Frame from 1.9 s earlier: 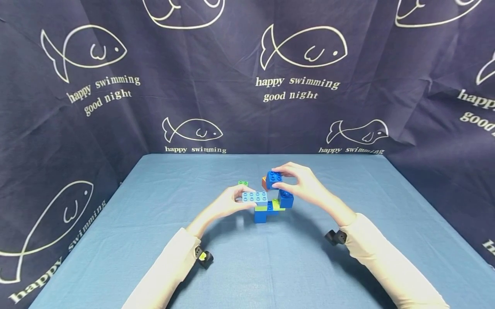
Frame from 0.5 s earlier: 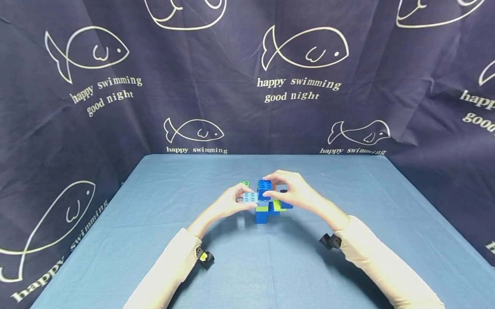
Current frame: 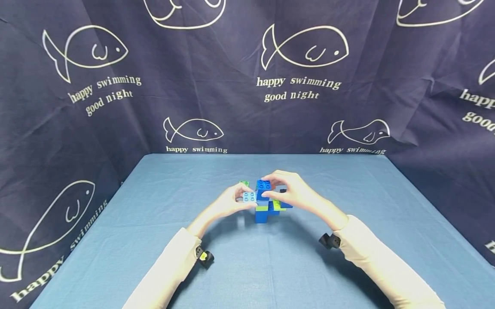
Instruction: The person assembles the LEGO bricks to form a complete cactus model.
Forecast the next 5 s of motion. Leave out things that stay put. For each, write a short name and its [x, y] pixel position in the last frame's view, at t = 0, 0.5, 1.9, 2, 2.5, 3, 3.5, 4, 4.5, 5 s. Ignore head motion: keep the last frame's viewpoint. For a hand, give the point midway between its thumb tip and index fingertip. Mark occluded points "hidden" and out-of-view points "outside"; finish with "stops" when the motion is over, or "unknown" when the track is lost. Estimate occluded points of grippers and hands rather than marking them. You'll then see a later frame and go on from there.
right hand: [268, 189] [266, 190] [266, 192] [265, 192] [267, 192] [266, 192] [268, 190] [280, 187] [285, 184] [285, 180]

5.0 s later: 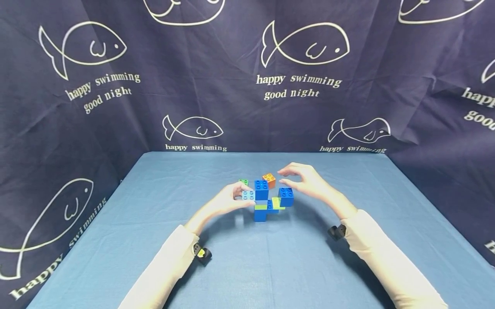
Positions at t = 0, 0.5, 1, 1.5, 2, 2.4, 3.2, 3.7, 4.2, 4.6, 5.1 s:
right hand: [284, 179] [280, 177] [275, 177] [272, 175] [273, 177] [273, 179] [273, 183] [273, 183] [273, 180] [276, 178] [278, 176]

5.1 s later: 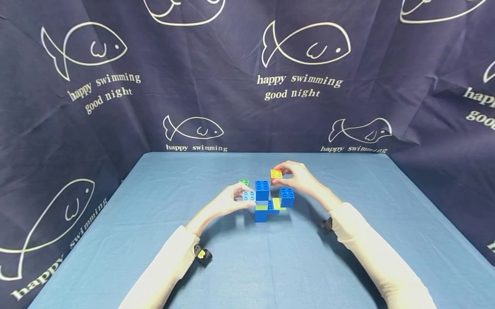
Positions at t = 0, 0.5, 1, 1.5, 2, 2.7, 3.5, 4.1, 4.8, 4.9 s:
orange square brick: [276, 177] [277, 175] [276, 175] [277, 173] [276, 171] [272, 171] [265, 176] stops
right hand: [279, 176] [279, 174] [279, 174] [280, 172] [279, 171] [276, 170] [268, 175] stops

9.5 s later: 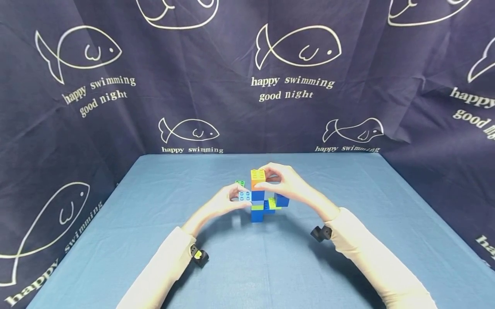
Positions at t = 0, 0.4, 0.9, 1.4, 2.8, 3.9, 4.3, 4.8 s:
left hand: [254, 200] [255, 199] [254, 199] [254, 199] [245, 181] [244, 178] [245, 182] [244, 185]

